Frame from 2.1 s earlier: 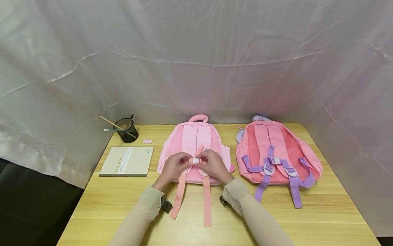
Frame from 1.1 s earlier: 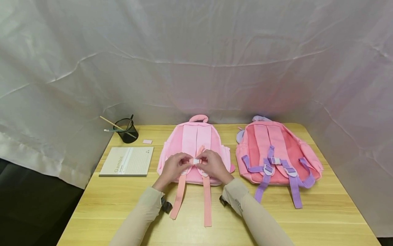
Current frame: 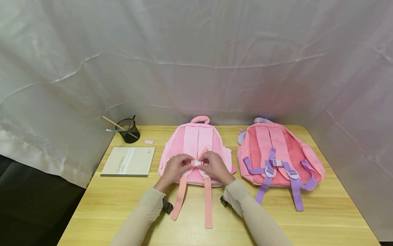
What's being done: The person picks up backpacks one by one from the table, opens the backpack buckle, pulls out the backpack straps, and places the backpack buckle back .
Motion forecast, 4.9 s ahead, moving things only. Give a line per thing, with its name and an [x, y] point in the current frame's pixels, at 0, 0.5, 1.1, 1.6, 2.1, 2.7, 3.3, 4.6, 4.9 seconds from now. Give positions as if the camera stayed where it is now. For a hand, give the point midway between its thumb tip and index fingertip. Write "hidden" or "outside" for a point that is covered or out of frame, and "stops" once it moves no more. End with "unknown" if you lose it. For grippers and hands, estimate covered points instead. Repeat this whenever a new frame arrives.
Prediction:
left hand: [195, 163] [195, 163] [196, 163] [196, 163] [195, 163] [194, 162] [193, 161] [191, 157] [190, 156]
right hand: [200, 165] [200, 165] [200, 165] [200, 166] [202, 165] [203, 164] [204, 163] [203, 158] [202, 156]

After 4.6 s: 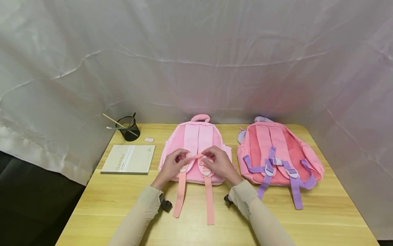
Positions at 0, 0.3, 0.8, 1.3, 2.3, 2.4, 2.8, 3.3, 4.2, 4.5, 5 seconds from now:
right hand: [204, 157] [202, 155] [199, 154] [196, 158] [193, 158] [193, 158] [197, 157] stops

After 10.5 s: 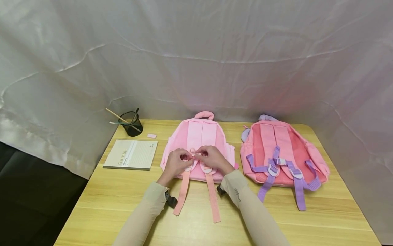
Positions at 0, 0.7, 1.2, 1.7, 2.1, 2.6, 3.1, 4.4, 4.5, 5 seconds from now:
left hand: [194, 159] [194, 160] [196, 158] [196, 160] [198, 158] [197, 160] [197, 159] [198, 151] stops
right hand: [196, 155] [197, 154] [198, 153] [199, 150] stops

